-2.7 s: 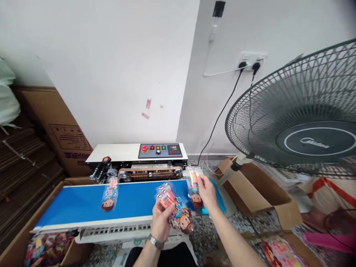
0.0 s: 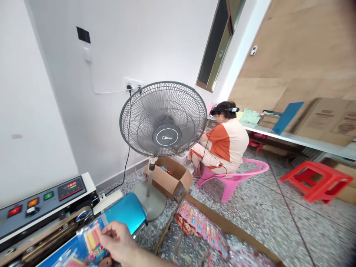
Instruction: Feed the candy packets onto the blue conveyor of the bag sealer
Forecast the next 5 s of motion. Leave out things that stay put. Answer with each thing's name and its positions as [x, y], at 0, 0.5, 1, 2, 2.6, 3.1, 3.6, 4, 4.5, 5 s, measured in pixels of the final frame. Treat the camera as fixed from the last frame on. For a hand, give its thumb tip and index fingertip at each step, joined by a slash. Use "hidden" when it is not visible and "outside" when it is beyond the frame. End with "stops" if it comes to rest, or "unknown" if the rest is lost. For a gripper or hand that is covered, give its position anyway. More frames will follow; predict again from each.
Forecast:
candy packet with brown-haired doll print: [96, 243] [110, 220] [73, 239] [73, 239] hidden hidden hidden hidden hidden hidden
candy packet with brown-haired doll print: hidden hidden hidden [78, 239] outside outside hidden hidden hidden hidden
candy packet with brown-haired doll print: hidden hidden hidden hidden [108, 225] [43, 266] [43, 266] [43, 266] hidden hidden
candy packet with brown-haired doll print: hidden hidden hidden hidden hidden hidden [102, 227] [58, 262] hidden hidden
right hand: [95, 239]/[99, 236] [108, 219]/[110, 211] [86, 228]/[88, 217] [89, 227]/[90, 216] [103, 212]/[109, 209] outside/[74, 262] [103, 212]/[106, 209] [91, 233]/[90, 221] [226, 228]/[224, 223] outside

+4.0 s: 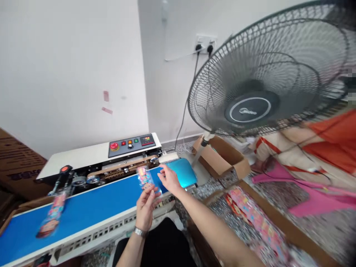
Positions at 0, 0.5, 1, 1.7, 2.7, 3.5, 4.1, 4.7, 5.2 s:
bunch of candy packets with red-haired doll print: hidden hidden outside outside outside outside outside [181, 201] [148, 193]
left hand: [154, 193]/[153, 187] [145, 209]/[145, 203] [150, 218]/[148, 208] [146, 218]/[145, 208] [145, 217]/[145, 208] [160, 222]/[157, 212] outside/[223, 207] [181, 196]/[173, 183] [148, 189]/[145, 183]
right hand: [160, 174]/[159, 166] [312, 244]/[307, 237] outside outside outside outside [240, 250]/[228, 237] [183, 199]/[185, 189] [171, 169]/[173, 162]

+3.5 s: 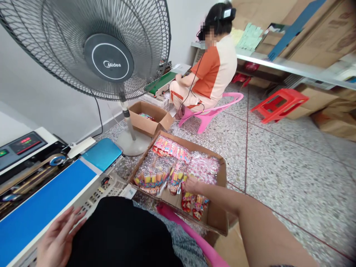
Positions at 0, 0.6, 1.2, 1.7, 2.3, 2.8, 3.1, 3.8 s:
bunch of candy packets with red-haired doll print: [190, 196] [142, 194] [69, 187] [36, 205] [37, 210] [37, 212] [34, 213] [34, 212]
candy packet with red-haired doll print: hidden hidden hidden [91, 162] [12, 205] [12, 205] [12, 205] hidden
candy packet with red-haired doll print: hidden hidden hidden hidden hidden [49, 187] [85, 164] [3, 212]
left hand: [75, 215]/[74, 208] [150, 185]/[132, 161] [75, 181]/[71, 174] [44, 199]/[44, 194] [47, 202]/[46, 196] [47, 202]/[47, 195] [42, 205]/[44, 198] [42, 203]/[45, 196]
right hand: [185, 188]/[186, 190] [149, 180]/[141, 178] [88, 180]/[93, 169] [87, 158]/[88, 150] [46, 183]/[49, 185] [49, 177]/[59, 177] [83, 154]/[85, 153] [51, 180]/[56, 182]

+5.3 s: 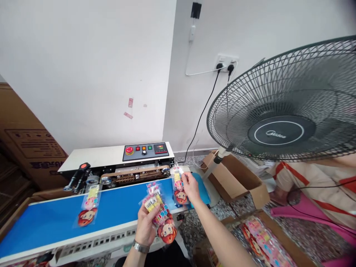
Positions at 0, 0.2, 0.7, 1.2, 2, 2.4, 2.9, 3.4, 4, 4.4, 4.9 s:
bunch of candy packets with red-haired doll print: [160, 215] [166, 224] [169, 234] [169, 237] [164, 221] [166, 218] [162, 215] stops
candy packet with red-haired doll print: [179, 186] [178, 196] [183, 210] [182, 213] [171, 187] [139, 194] [139, 194] [139, 194] hidden hidden hidden
candy packet with red-haired doll print: hidden hidden hidden hidden hidden [169, 201] [181, 186] [149, 186] [149, 186] [149, 186] hidden
candy packet with red-haired doll print: hidden hidden hidden hidden hidden hidden hidden hidden [173, 187] [142, 192] [142, 192]
left hand: [160, 204]/[156, 198] [166, 215]/[164, 206] [172, 228]/[172, 216] [171, 225]/[171, 215] [163, 207]/[161, 200] [164, 205]/[160, 196] [162, 205]/[158, 199] [163, 205]/[160, 197] [162, 204]/[159, 200] [160, 203]/[159, 195] [159, 202]/[156, 195]
right hand: [183, 174]/[182, 176] [183, 184]/[181, 186] [180, 195]/[179, 190] [180, 192]/[177, 192] [172, 180]/[174, 174] [174, 193]/[171, 196] [185, 174]/[182, 175] [169, 192]/[168, 193] [176, 177]/[175, 176] [163, 215]/[164, 194] [179, 185]/[183, 180]

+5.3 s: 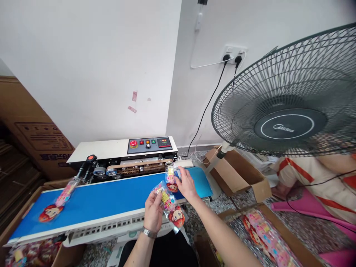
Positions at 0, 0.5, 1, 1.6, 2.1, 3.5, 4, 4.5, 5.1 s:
candy packet with red-haired doll print: [171, 179] [131, 189] [131, 189] hidden hidden hidden hidden hidden hidden
candy packet with red-haired doll print: hidden hidden [180, 178] [149, 188] hidden hidden hidden hidden hidden
left hand: [161, 193]/[161, 188] [157, 193]/[156, 189] [157, 198]/[154, 192] [170, 207]/[167, 201] [185, 220]/[179, 209] [181, 217]/[177, 209] [179, 217]/[176, 208] [189, 222]/[182, 210] outside
right hand: [176, 177]/[177, 167] [162, 195]/[161, 192] [180, 170]/[181, 166] [228, 217]/[226, 205] outside outside outside outside outside

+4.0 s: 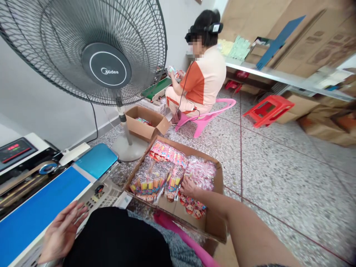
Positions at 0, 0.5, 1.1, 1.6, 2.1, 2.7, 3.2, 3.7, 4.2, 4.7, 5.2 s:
bunch of candy packets with red-haired doll print: [190, 199] [190, 200] [144, 198] [84, 190] [68, 196] [40, 209] [28, 216] [33, 215] [34, 216] [35, 215] [38, 217]
candy packet with red-haired doll print: hidden hidden hidden hidden hidden [46, 192] [68, 177] [12, 200] [12, 200] [12, 200] hidden
candy packet with red-haired doll print: hidden hidden hidden hidden hidden hidden hidden hidden [75, 171] [2, 208] [2, 208]
left hand: [77, 207]/[77, 202] [86, 203]/[82, 198] [149, 194]/[146, 177] [89, 193]/[88, 181] [66, 197]/[62, 184] [43, 208]/[37, 200] [29, 214]/[27, 208] [29, 215]/[27, 205] [33, 214]/[33, 208] [30, 213]/[29, 204] [35, 212]/[37, 205]
right hand: [185, 189]/[184, 191] [184, 193]/[184, 194] [138, 191]/[138, 188] [103, 166]/[101, 150] [77, 187]/[78, 171] [54, 178]/[57, 174] [71, 167]/[75, 164] [42, 180]/[45, 180] [75, 159]/[79, 160] [37, 188]/[40, 189] [74, 161]/[76, 163]

